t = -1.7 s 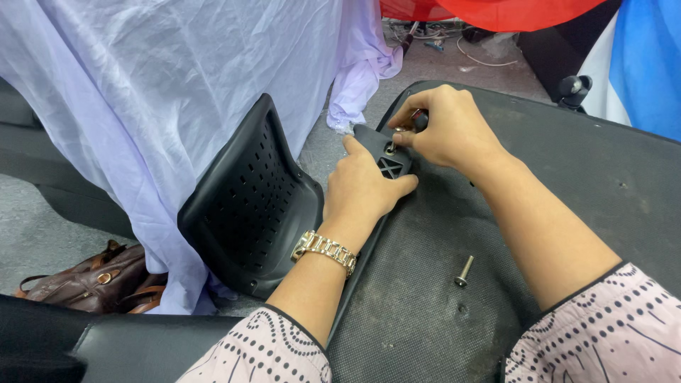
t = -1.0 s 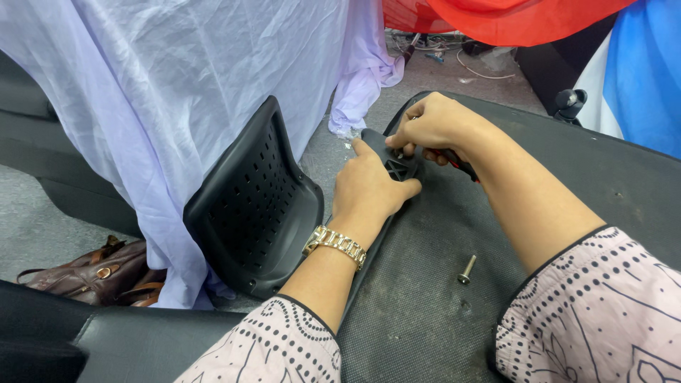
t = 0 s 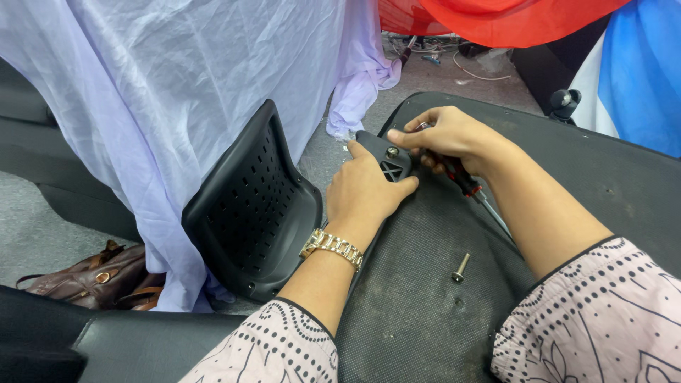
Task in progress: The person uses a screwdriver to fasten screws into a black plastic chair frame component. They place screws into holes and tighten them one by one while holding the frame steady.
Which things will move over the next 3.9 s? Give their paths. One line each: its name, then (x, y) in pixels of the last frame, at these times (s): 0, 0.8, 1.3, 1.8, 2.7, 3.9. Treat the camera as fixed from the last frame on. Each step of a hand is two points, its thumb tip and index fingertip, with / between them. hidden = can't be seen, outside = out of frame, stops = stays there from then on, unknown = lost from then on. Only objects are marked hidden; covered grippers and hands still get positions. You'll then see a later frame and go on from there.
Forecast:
black and red screwdriver: (470, 188) (472, 79) (426, 85) (411, 90) (398, 81) (395, 81)
left hand: (415, 187)/(343, 140) (407, 177)/(382, 148) (404, 179)/(381, 150) (339, 134)/(341, 115) (376, 113)/(385, 103) (394, 126)/(397, 120)
right hand: (394, 141)/(409, 133) outside/(531, 8) (457, 8)/(467, 9) (418, 19)/(440, 18) (415, 26)/outside (407, 24)/outside

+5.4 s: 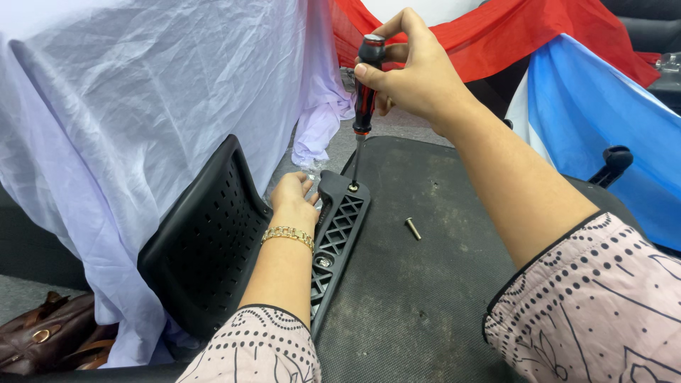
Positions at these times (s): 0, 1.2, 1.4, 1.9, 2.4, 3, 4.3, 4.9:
left hand: (301, 175)/(300, 177) (329, 152)/(329, 150) (359, 144)/(357, 141) (369, 157)/(365, 154) (367, 155)/(365, 154) (363, 156)/(365, 157) stops
right hand: (358, 72)/(379, 40) (369, 77)/(374, 37) (370, 74)/(378, 36) (372, 73)/(401, 45) (376, 65)/(373, 33) (370, 75)/(376, 40) (365, 78)/(380, 46) (372, 80)/(380, 45)

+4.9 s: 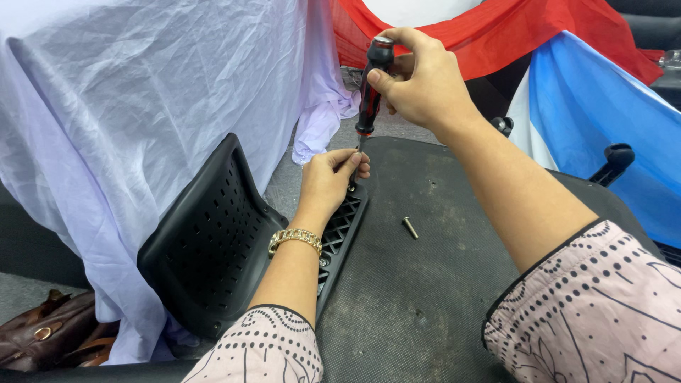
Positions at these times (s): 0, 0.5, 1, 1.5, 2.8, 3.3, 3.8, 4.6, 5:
left hand: (360, 156)/(366, 158) (354, 159)/(362, 163) (289, 190)/(284, 193) (327, 146)/(326, 142) (363, 161)/(358, 158) stops
right hand: (372, 78)/(381, 42) (370, 75)/(361, 48) (368, 76)/(378, 49) (359, 73)/(386, 54) (368, 67)/(378, 36) (367, 69)/(378, 41) (363, 68)/(382, 41) (364, 78)/(366, 43) (359, 74)/(371, 43)

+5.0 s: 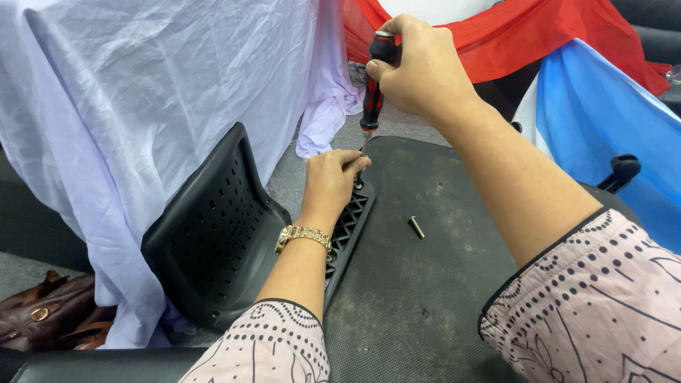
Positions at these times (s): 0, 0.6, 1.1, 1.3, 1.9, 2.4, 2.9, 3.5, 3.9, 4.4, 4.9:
silver screw: (359, 185) (352, 179) (353, 181) (352, 180) (353, 184) (355, 181) (351, 180) (352, 182) (346, 184) (344, 185) (341, 187)
left hand: (369, 160)/(366, 156) (362, 155)/(357, 151) (363, 157)/(361, 154) (362, 156)/(362, 150) (362, 159)/(364, 155) (361, 158)/(364, 156) (359, 158)/(363, 158) (285, 155)/(287, 149) (301, 170)/(305, 173) (307, 171)/(312, 173) (309, 171)/(307, 177)
right hand: (373, 68)/(387, 37) (378, 59)/(367, 18) (367, 57)/(385, 28) (374, 58)/(394, 35) (369, 66)/(395, 36) (366, 71)/(363, 30) (377, 65)/(396, 27) (364, 66)/(390, 35) (377, 72)/(377, 40) (371, 73)/(376, 43) (377, 72)/(372, 39)

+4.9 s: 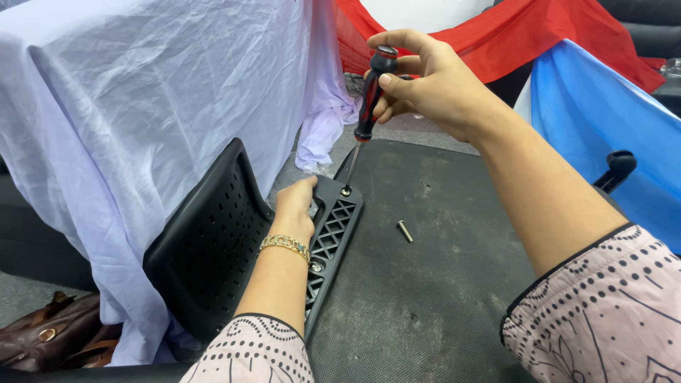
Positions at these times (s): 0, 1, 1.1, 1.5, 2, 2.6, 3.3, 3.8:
left hand: (315, 176)/(314, 182) (327, 172)/(326, 170) stops
right hand: (376, 78)/(371, 46) (377, 73)/(378, 33) (375, 75)/(378, 44) (385, 68)/(396, 28) (383, 74)/(392, 43) (387, 70)/(385, 37) (381, 73)/(382, 40) (376, 72)/(373, 37)

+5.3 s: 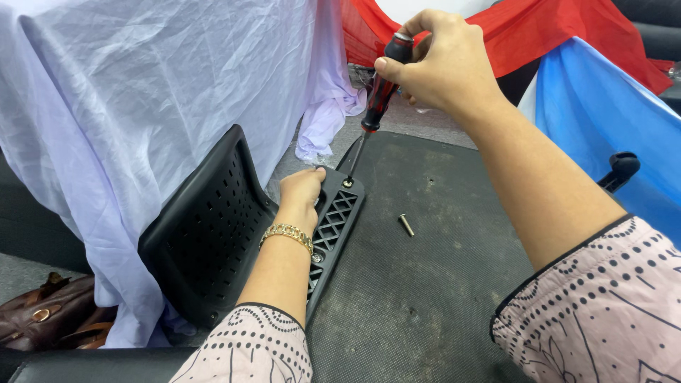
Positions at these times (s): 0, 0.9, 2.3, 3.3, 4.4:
black and red screwdriver: (372, 116) (374, 115) (371, 113) (497, 162) outside
silver screw: (348, 182) (353, 183) (350, 181) hidden (317, 212)
left hand: (325, 168)/(323, 165) (367, 160)/(365, 150) (357, 153)/(364, 154) (315, 179)/(295, 185) outside
right hand: (381, 66)/(403, 44) (381, 65)/(414, 41) (384, 70)/(388, 32) (522, 90)/(504, 101) outside

